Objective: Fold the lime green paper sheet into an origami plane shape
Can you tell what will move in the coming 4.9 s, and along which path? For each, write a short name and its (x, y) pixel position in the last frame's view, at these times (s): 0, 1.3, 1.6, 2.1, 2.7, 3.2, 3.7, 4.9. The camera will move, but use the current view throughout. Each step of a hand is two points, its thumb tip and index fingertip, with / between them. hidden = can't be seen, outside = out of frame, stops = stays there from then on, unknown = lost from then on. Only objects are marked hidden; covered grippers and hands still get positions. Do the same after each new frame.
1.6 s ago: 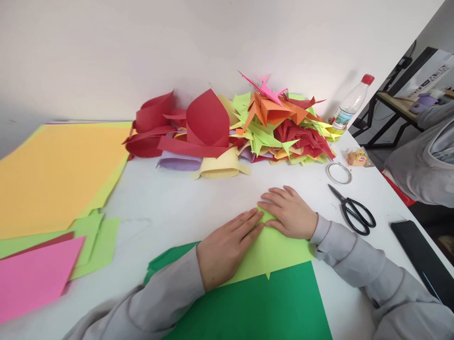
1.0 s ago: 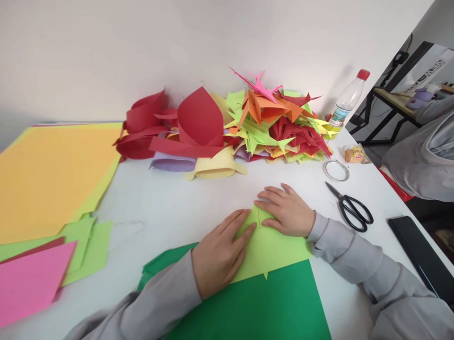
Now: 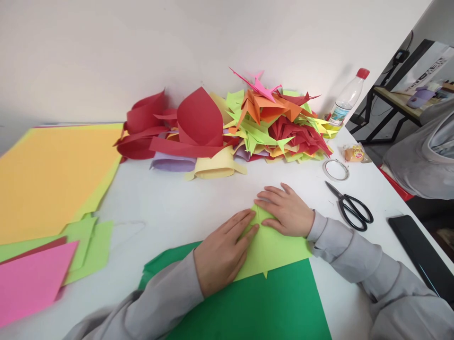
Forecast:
left hand: (243, 243)/(261, 227) (248, 247)/(268, 231) (246, 248)/(266, 230) (244, 248)/(258, 221) (241, 255)/(252, 231) (211, 289)/(234, 259) (187, 304)/(211, 285) (249, 236)/(264, 222)
right hand: (261, 223)/(254, 202) (261, 224)/(254, 205) (260, 224)/(252, 211) (257, 226)/(252, 212) (258, 223)/(253, 211) (256, 226)/(252, 210) (257, 225)/(253, 211) (262, 213)/(255, 205)

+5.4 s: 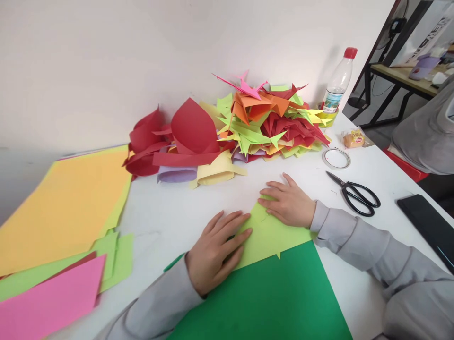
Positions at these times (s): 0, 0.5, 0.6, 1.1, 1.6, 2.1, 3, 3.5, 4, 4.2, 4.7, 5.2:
lime green folded paper plane: (271, 232) (271, 232) (271, 232) (272, 235) (270, 237) (271, 236) (270, 237) (271, 239) (250, 226) (248, 251) (262, 252) (262, 251)
left hand: (237, 245)/(254, 233) (214, 263)/(235, 253) (216, 263)/(234, 254) (255, 223)/(262, 211) (240, 246)/(256, 230) (216, 285)/(236, 267) (258, 212)/(254, 208) (261, 215)/(256, 207) (246, 186)/(252, 193) (245, 196)/(248, 199) (256, 205)/(251, 215) (252, 202)/(248, 215)
right hand: (266, 210)/(258, 203) (266, 210)/(259, 203) (266, 210)/(259, 203) (265, 210)/(258, 201) (265, 213)/(258, 204) (265, 213)/(258, 204) (265, 214)/(263, 197) (268, 213)/(272, 201) (238, 207)/(263, 194) (240, 210)/(264, 210) (250, 213)/(262, 216) (251, 212)/(261, 215)

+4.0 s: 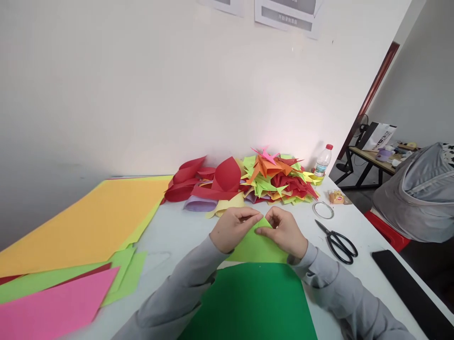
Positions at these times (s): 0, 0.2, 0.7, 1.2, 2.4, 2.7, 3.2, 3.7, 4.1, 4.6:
lime green folded paper plane: (258, 247) (252, 271) (259, 281) (259, 280) (260, 286) (256, 284) (253, 277) (254, 276) (251, 280) (248, 273)
left hand: (262, 216)/(262, 223) (257, 226)/(256, 230) (260, 237)/(253, 247) (258, 233)/(251, 246) (259, 238)/(252, 249) (261, 237)/(252, 248) (258, 232)/(247, 243) (258, 231)/(248, 243) (261, 239)/(254, 248) (257, 235)/(248, 244)
right hand: (253, 231)/(268, 226) (254, 233)/(267, 241) (255, 244)/(262, 250) (255, 243)/(261, 249) (253, 245)/(261, 250) (255, 245)/(262, 250) (259, 244)/(265, 248) (260, 244)/(266, 247) (258, 245)/(265, 250) (263, 246)/(268, 250)

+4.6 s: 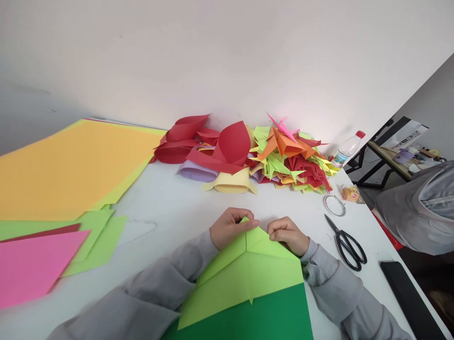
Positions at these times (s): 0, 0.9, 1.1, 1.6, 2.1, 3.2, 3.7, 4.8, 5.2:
lime green folded paper plane: (247, 267) (244, 257) (240, 244) (253, 269) (258, 283) (257, 291) (258, 290) (263, 287) (263, 285)
left hand: (263, 226)/(250, 231) (254, 214)/(243, 221) (246, 204)/(235, 211) (267, 225)/(254, 233) (268, 238)/(256, 242) (271, 239)/(260, 245) (268, 237)/(259, 241) (271, 234)/(259, 241) (271, 233)/(261, 242)
right hand: (268, 238)/(272, 243) (276, 234)/(279, 238) (284, 225)/(287, 231) (267, 232)/(273, 235) (265, 233)/(270, 238) (262, 239)/(271, 242) (262, 236)/(269, 241) (267, 232)/(272, 237) (265, 232)/(270, 236)

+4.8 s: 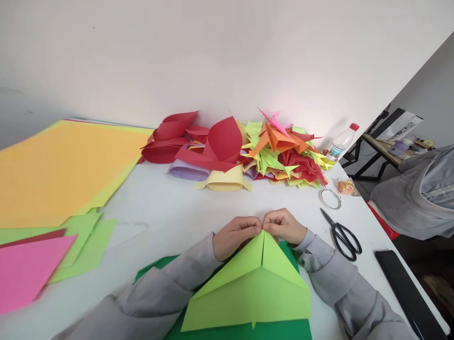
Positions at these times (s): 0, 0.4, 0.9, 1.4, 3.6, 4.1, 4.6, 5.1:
lime green folded paper plane: (258, 282) (258, 281) (269, 262) (269, 260) hidden (264, 249) (264, 245) (260, 263)
left hand: (265, 230)/(254, 237) (265, 229)/(255, 238) (262, 228)/(252, 237) (261, 226)/(253, 236) (253, 220)/(246, 232) (258, 238)/(258, 239) (262, 237)/(257, 241) (265, 236)/(257, 240)
right hand: (261, 228)/(267, 233) (259, 228)/(265, 232) (267, 217)/(273, 220) (270, 215)/(274, 218) unknown

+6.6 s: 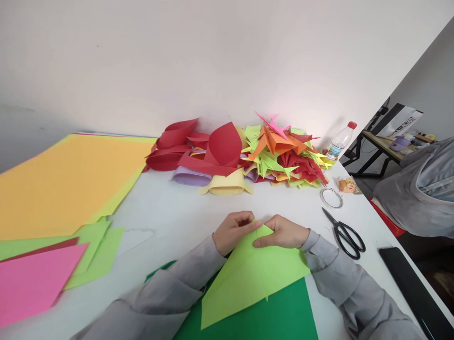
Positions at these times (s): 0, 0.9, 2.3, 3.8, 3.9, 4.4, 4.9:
lime green folded paper plane: (255, 272) (253, 269) (255, 273) (255, 263) (261, 256) (261, 254) (266, 244)
left hand: (264, 218)/(249, 231) (267, 233)/(262, 239) (268, 239)/(262, 240) (267, 226)/(261, 238) (267, 236)/(260, 239) (264, 240)/(261, 243) (262, 234)/(259, 236)
right hand: (253, 249)/(253, 249) (252, 249)/(260, 248) (256, 258)/(260, 250) (258, 247)/(255, 240) (261, 239)/(258, 236) (263, 243)/(258, 235) (268, 233)/(263, 226)

